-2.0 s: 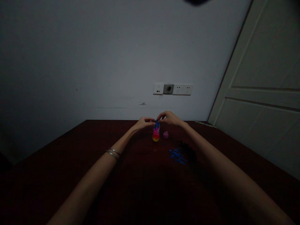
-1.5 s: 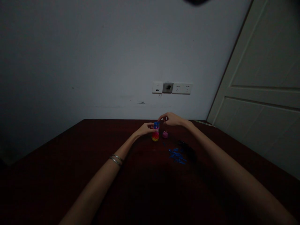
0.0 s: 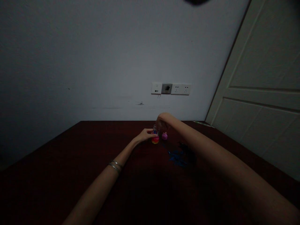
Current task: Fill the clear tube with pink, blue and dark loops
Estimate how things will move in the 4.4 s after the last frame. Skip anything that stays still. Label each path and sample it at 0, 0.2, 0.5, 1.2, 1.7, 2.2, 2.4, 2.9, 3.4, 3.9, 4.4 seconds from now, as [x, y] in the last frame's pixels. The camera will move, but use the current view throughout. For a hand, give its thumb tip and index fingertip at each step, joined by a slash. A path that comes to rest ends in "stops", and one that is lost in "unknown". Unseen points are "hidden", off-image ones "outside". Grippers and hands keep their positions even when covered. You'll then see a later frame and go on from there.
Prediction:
bunch of blue loops: hidden hidden hidden hidden [173, 155] [174, 156] [174, 156] [172, 151] [157, 120] [157, 126] [157, 127]
left hand: [158, 136]/[158, 134] [158, 137]/[158, 135] [157, 139]/[158, 136] [156, 132]/[155, 128] [177, 164]/[174, 152] [174, 160]/[174, 159] [173, 160]/[174, 160] [168, 150]/[170, 151] [156, 122]/[157, 122] [157, 124]/[158, 125] [158, 124]/[158, 124]

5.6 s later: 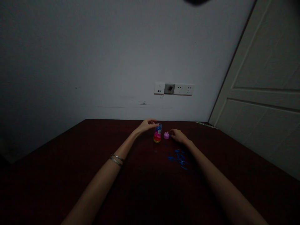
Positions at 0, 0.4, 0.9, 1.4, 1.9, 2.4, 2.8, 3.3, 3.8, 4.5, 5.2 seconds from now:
dark blue loops: [169, 133] [164, 125] [159, 123] [159, 125] hidden hidden hidden hidden hidden hidden hidden
bunch of blue loops: hidden hidden hidden hidden [178, 153] [178, 153] [178, 153] [178, 153] [179, 157] [180, 151] [159, 121]
left hand: [158, 126]/[157, 122] [160, 132]/[160, 127] [161, 134]/[160, 131] [162, 135]/[160, 132] [160, 130]/[158, 119] [173, 145]/[173, 144] [176, 154]/[174, 149] [179, 157]/[177, 155] [178, 159]/[180, 157] [177, 153]/[179, 152] [160, 120]/[160, 120]
right hand: [173, 136]/[170, 132] [169, 127]/[166, 123] [162, 123]/[159, 121] [163, 122]/[160, 123] [180, 138]/[176, 138] [188, 153]/[183, 153] [186, 153]/[183, 154] [185, 154]/[181, 154] [186, 148]/[183, 149] stops

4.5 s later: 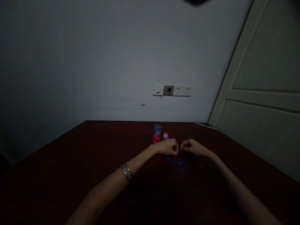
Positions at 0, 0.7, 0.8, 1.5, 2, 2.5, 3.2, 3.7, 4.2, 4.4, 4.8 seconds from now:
bunch of blue loops: [178, 152] [158, 123] [159, 124] [159, 126] [160, 126] [159, 127] [158, 127] [158, 127] [158, 127] [157, 125] hidden
left hand: [176, 154]/[177, 153] [159, 122]/[159, 122] [159, 123]/[159, 123] [160, 126]/[160, 125] [161, 126]/[161, 125] [159, 126]/[160, 126] [158, 132]/[157, 120] [159, 133]/[158, 122] [159, 135]/[157, 122] [157, 128]/[153, 118] [166, 135]/[170, 132]
right hand: [185, 150]/[181, 151] [184, 148]/[181, 150] [184, 148]/[181, 150] [185, 147]/[181, 147] [160, 141]/[161, 129] [156, 138]/[157, 132] [157, 138]/[155, 131] [164, 145]/[162, 136] [167, 146]/[161, 139] [168, 147]/[162, 143] [178, 153]/[171, 148]

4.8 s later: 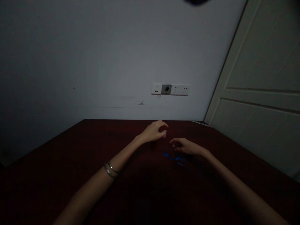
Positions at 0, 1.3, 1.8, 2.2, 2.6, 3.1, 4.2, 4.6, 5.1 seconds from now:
small pinch of blue loops: [165, 155] [165, 155] [156, 116] [156, 122] [156, 123] hidden hidden hidden hidden
bunch of blue loops: [171, 159] [170, 154] [167, 156] [168, 155] [168, 150] [157, 124] hidden hidden hidden
left hand: [165, 132]/[168, 129] [162, 155]/[165, 156] [155, 117]/[155, 117] [156, 122]/[156, 122] [156, 122]/[156, 122] [155, 135]/[158, 127] [156, 136]/[157, 131] [155, 139]/[157, 133] [155, 139]/[158, 133]
right hand: [176, 150]/[169, 145] [175, 155]/[169, 153] [172, 157]/[166, 153] [172, 157]/[166, 153] [171, 151]/[166, 148] [161, 124]/[159, 122] [150, 122]/[154, 130] [151, 121]/[154, 127] [154, 117]/[156, 125]

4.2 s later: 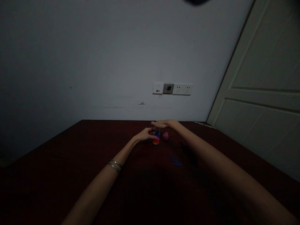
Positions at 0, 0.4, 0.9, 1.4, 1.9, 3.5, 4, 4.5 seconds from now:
right hand: [151, 123]/[155, 132] [152, 122]/[155, 129] [156, 118]/[158, 127] [153, 121]/[157, 129] [153, 122]/[156, 130] [151, 123]/[156, 131] [150, 124]/[154, 131] unknown

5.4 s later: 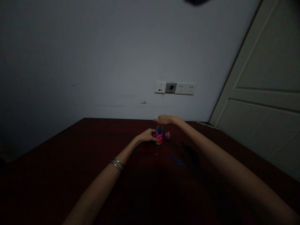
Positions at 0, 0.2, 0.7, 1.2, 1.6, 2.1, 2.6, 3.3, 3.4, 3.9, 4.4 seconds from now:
bunch of long blue loops: [178, 161] [178, 161] [178, 161] [178, 161] [178, 162] [175, 160] [175, 163] [176, 163] [175, 163] [174, 161] [173, 140]
left hand: [159, 142]/[161, 137] [159, 142]/[161, 137] [159, 143]/[161, 137] [158, 145]/[160, 137] [154, 146]/[154, 141] [151, 148]/[151, 148] [154, 148]/[154, 148] [156, 148]/[156, 148] [158, 145]/[158, 145] [157, 124]/[156, 124] [158, 123]/[158, 123]
right hand: [152, 121]/[158, 127] [153, 119]/[160, 125] [166, 125]/[167, 129] [176, 157]/[169, 147] [175, 162]/[171, 154] [176, 164]/[174, 160] [177, 162]/[174, 163] [177, 161]/[175, 162] [176, 161]/[175, 162] [174, 160]/[173, 160] [172, 138]/[171, 138]

